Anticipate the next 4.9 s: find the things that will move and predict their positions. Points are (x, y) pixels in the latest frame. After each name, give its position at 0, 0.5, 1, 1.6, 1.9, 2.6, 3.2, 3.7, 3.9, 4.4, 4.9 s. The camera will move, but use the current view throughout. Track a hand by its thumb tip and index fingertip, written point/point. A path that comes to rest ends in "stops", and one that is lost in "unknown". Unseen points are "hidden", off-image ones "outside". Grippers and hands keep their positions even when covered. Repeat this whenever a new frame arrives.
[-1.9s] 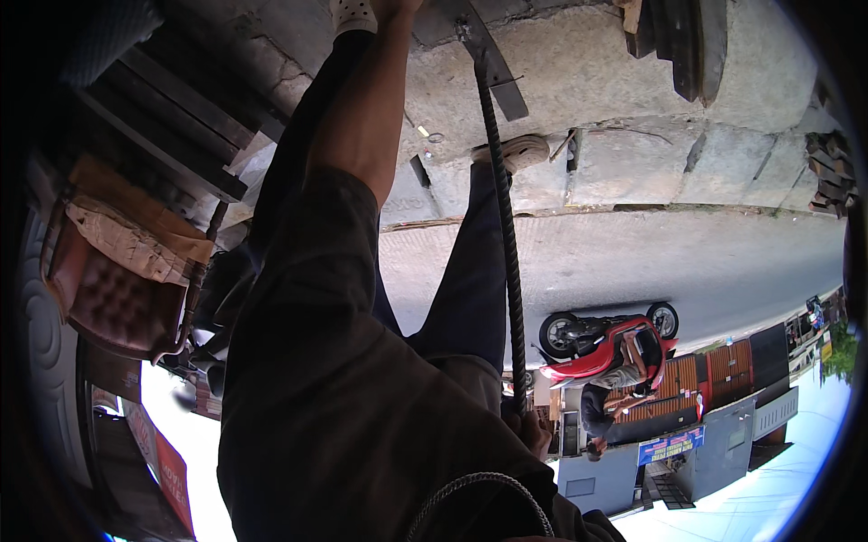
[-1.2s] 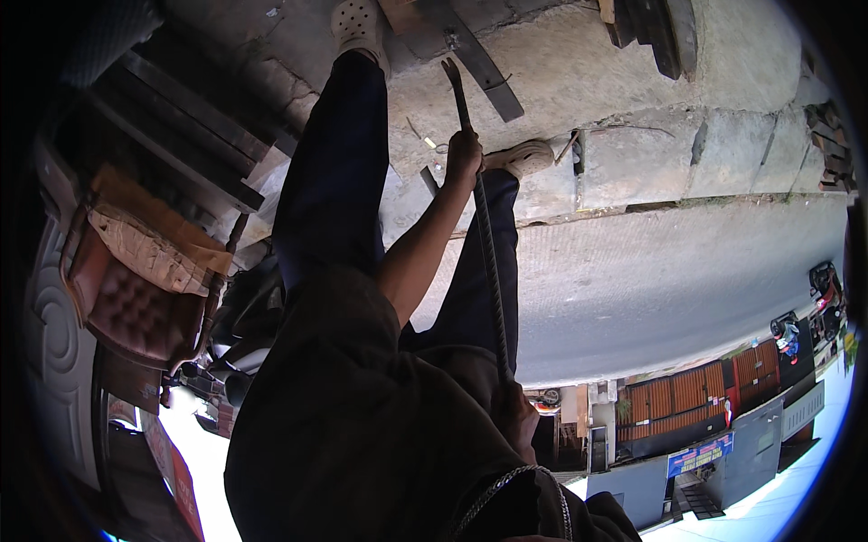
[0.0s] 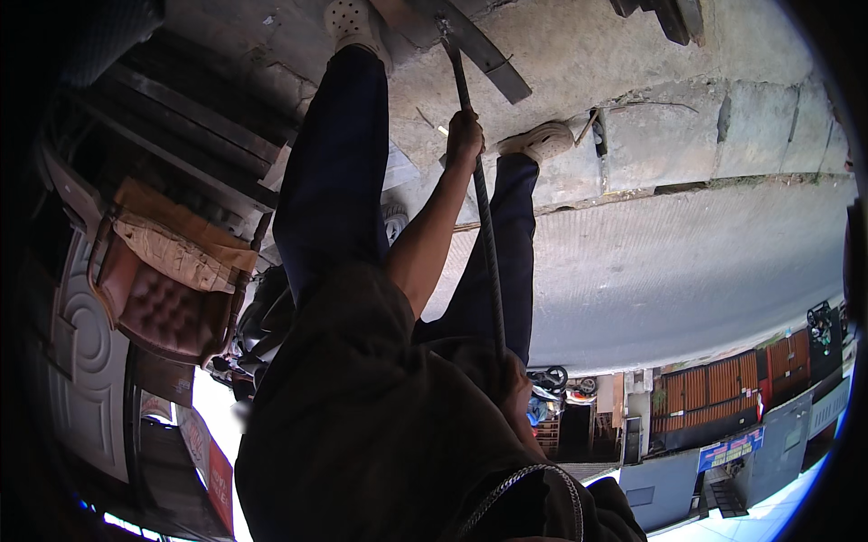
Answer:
long ribbed steel crowbar: (484, 206) (475, 203) (482, 208) (503, 171) (496, 167) (500, 166) (486, 186) (498, 187) (493, 187) (520, 225) (511, 275)
left hand: (467, 108)/(478, 118) (461, 105)/(468, 114) (465, 92)/(474, 103) (475, 96)/(490, 117) (469, 92)/(484, 114) (468, 89)/(482, 112) (461, 89)/(473, 110) (489, 166)/(468, 162) (503, 213)/(485, 205) (560, 248)/(549, 229) (554, 378)/(534, 354)
right hand: (491, 367)/(503, 359) (479, 347)/(489, 348) (490, 385)/(505, 380) (530, 297)/(536, 304) (525, 286)/(532, 291) (530, 273)/(537, 278) (507, 328)/(511, 336) (511, 312)/(514, 322) (518, 296)/(523, 304) (551, 331)/(537, 323) (543, 285)/(532, 281)

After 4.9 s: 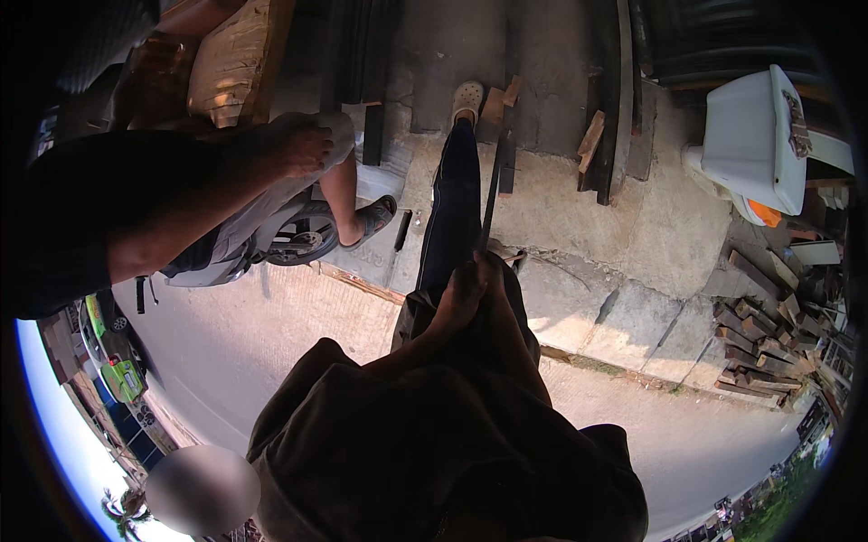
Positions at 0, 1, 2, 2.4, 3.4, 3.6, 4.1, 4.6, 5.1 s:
long ribbed steel crowbar: (490, 210) (463, 204) (470, 230) (487, 234) (485, 218) (491, 214) (491, 217) (482, 223) (488, 202)
left hand: (485, 284)/(475, 266) (399, 274)/(403, 278) (410, 315)/(415, 322) (446, 332)/(450, 339) (473, 217)/(476, 227) (497, 189)/(498, 197) (492, 200)/(493, 213) (488, 209)/(487, 223) (490, 189)/(489, 202)
right hand: (484, 251)/(470, 257) (426, 258)/(414, 265) (431, 273)/(423, 288) (460, 281)/(447, 297) (473, 274)/(461, 288) (478, 278)/(470, 280) (472, 269)/(464, 282) (461, 287)/(453, 301) (468, 263)/(455, 277)

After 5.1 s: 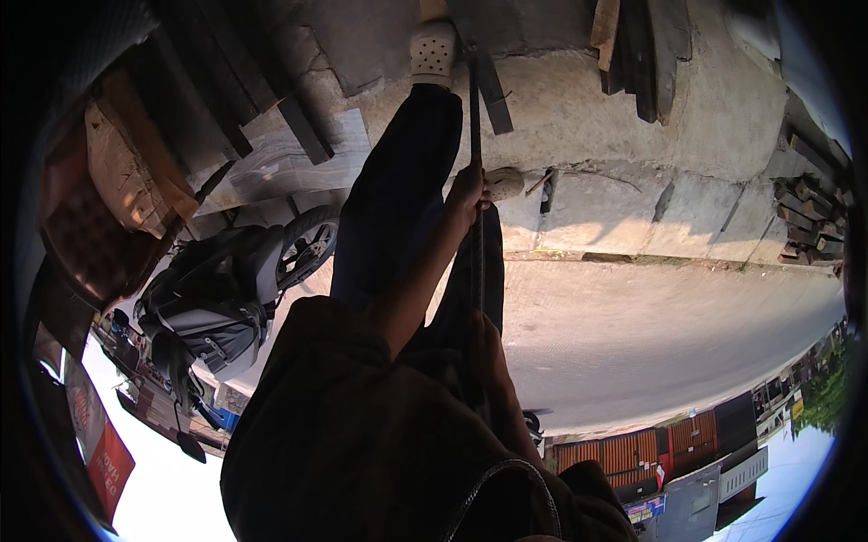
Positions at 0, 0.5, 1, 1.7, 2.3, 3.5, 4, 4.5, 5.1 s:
long ribbed steel crowbar: (477, 192) (494, 190) (485, 180) (499, 187) (515, 190) (494, 38) outside outside outside
left hand: (476, 155)/(481, 177) (497, 161)/(505, 177) (489, 169)/(490, 179) (495, 164)/(504, 182) (496, 138)/(513, 166) (506, 45)/(502, 47) outside outside outside
right hand: (477, 315)/(467, 332) (501, 294)/(497, 318) (490, 279)/(485, 293) (511, 269)/(509, 283) (531, 294)/(520, 300) (483, 4)/(476, 41) unknown

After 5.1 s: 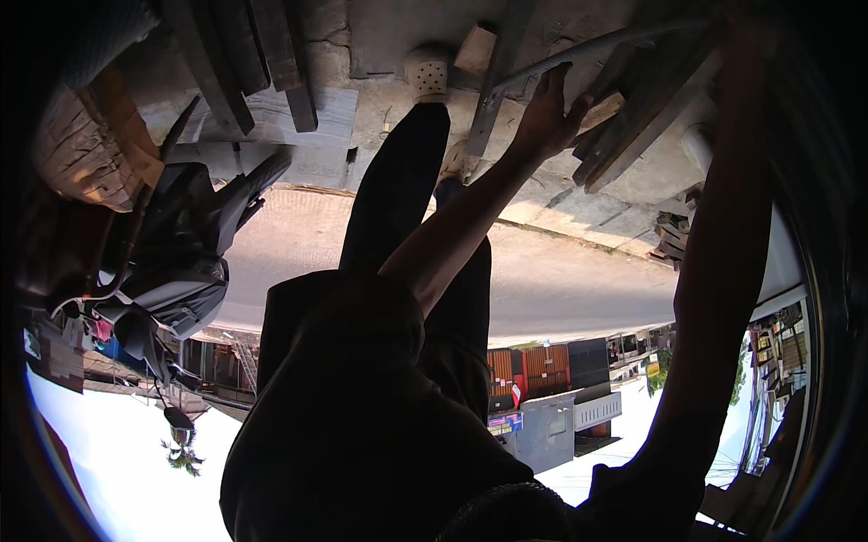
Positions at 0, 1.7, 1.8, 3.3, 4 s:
long ribbed steel crowbar: (597, 43) (620, 93) (621, 93) (616, 109) (599, 42)
left hand: (588, 100)/(562, 63) (639, 122)/(631, 91) (638, 121)/(630, 89) (571, 135)/(540, 93) (530, 172)/(506, 156)

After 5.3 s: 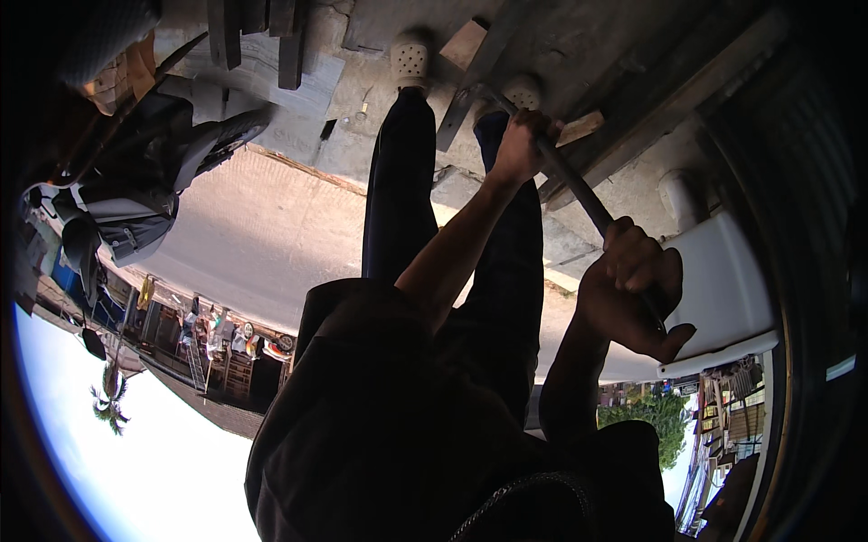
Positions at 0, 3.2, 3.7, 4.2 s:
long ribbed steel crowbar: (556, 163) (576, 86) (576, 37) (577, 70)
left hand: (560, 127)/(548, 132) (598, 101)/(584, 90) (594, 66)/(575, 34) (584, 100)/(542, 57)
right hand: (694, 333)/(639, 285) (798, 148)/(757, 111) unknown

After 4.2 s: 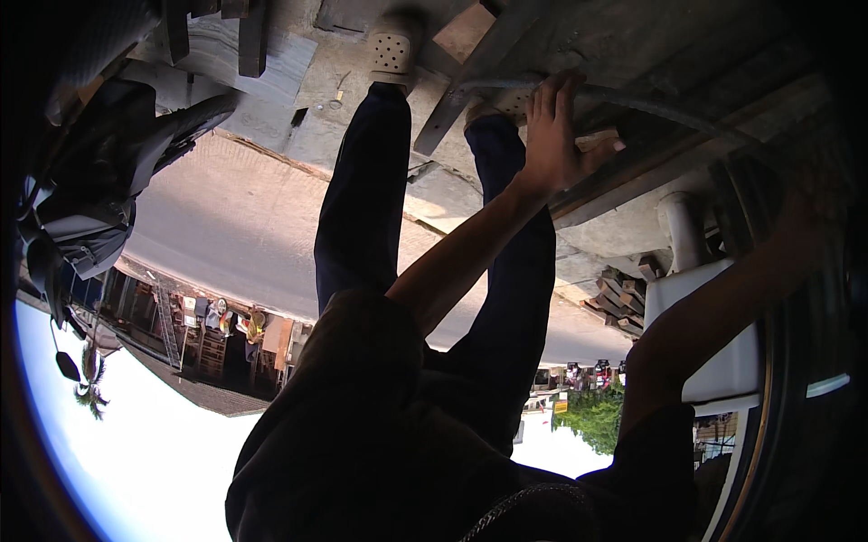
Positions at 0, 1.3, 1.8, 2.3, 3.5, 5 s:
long ribbed steel crowbar: (617, 98) (628, 60) (602, 145) (651, 91) (627, 57) (629, 86)
left hand: (622, 145)/(578, 76) (648, 67)/(629, 49) (616, 171)/(602, 126) (577, 170)/(539, 135) (640, 43)/(678, 42) (607, 77)/(648, 76)

